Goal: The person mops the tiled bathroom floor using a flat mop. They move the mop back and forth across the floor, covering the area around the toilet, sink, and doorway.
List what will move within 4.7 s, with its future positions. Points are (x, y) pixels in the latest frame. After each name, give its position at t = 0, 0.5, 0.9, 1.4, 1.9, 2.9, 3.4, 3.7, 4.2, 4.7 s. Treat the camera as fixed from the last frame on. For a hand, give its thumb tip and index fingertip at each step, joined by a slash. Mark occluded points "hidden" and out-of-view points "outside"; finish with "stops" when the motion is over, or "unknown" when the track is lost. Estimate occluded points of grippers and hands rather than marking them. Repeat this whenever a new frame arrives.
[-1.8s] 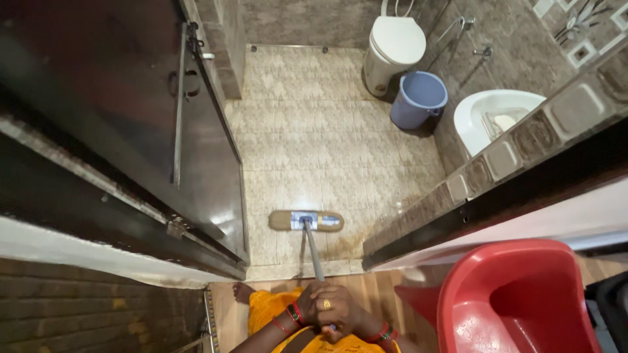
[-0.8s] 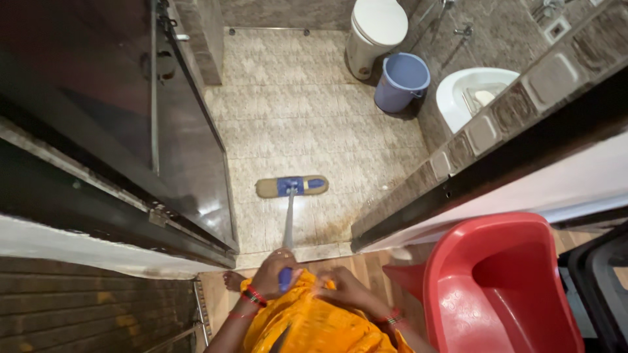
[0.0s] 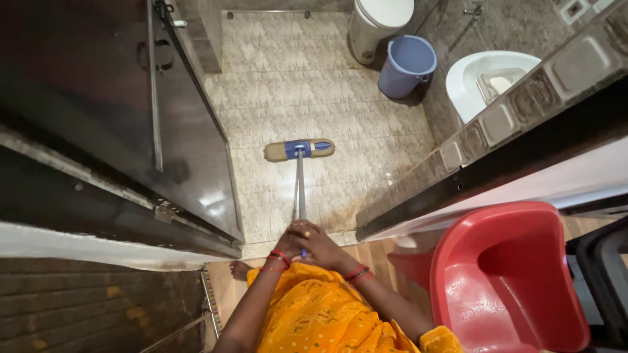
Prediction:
flat mop with blue and tan head and grey handle: (299, 152) (289, 184) (289, 211) (290, 178) (282, 210) (279, 176) (277, 206) (279, 192) (282, 171) (279, 216)
left hand: (311, 248)/(315, 230) (314, 268)/(313, 258) (311, 278)/(312, 270) (301, 272)/(305, 258) (297, 298)/(300, 293) (296, 266)/(301, 261) (283, 296)/(287, 285) (289, 294)/(288, 284) (289, 270)/(292, 252) (284, 321)/(289, 312)
right hand: (291, 262)/(286, 239) (298, 280)/(289, 272) (291, 298)/(293, 296) (279, 287)/(269, 274) (270, 309)/(261, 300) (273, 291)/(260, 277) (267, 302)/(259, 292) (273, 297)/(268, 293) (273, 287)/(264, 270) (264, 323)/(259, 313)

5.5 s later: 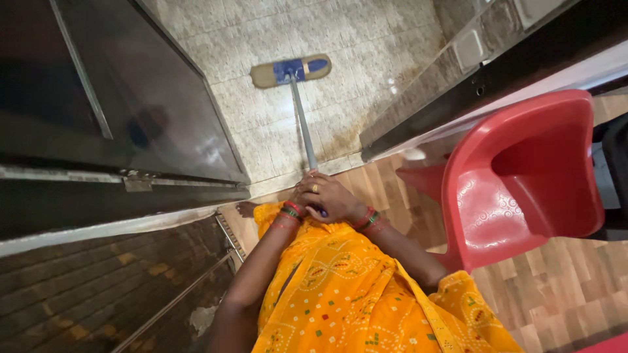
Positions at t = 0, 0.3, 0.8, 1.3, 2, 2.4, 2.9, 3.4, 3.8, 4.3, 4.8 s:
flat mop with blue and tan head and grey handle: (291, 75) (297, 130) (299, 115) (297, 53) (312, 128) (307, 127) (304, 96) (296, 42) (299, 83) (300, 99) (281, 38)
left hand: (326, 196)/(330, 183) (328, 229)/(333, 218) (329, 220)/(331, 207) (329, 177)/(333, 156) (342, 183)/(343, 176) (349, 176)/(344, 166) (344, 149)/(337, 141) (346, 140)/(349, 123) (347, 143)/(346, 125) (346, 152)/(343, 149) (326, 133)/(322, 132)
right hand: (309, 211)/(300, 201) (311, 243)/(308, 232) (312, 230)/(310, 225) (317, 186)/(311, 176) (320, 207)/(329, 202) (324, 199)/(336, 195) (319, 164)/(332, 161) (319, 155)/(320, 151) (329, 155)/(341, 159) (331, 167)/(333, 162) (311, 153)/(312, 151)

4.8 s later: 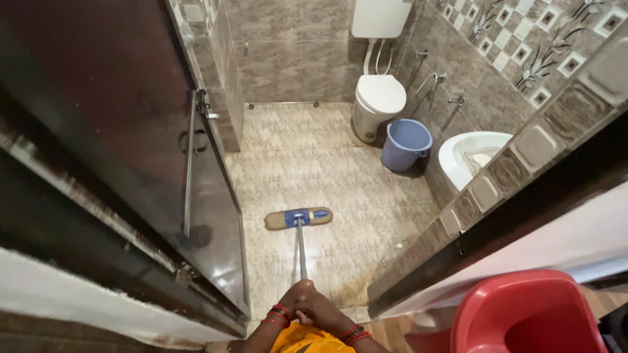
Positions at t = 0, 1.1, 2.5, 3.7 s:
flat mop with blue and tan head and grey handle: (298, 221) (286, 283) (277, 279) (276, 278)
left hand: (318, 300)/(315, 298) outside outside outside/(323, 351)
right hand: (301, 315)/(303, 313) outside outside outside

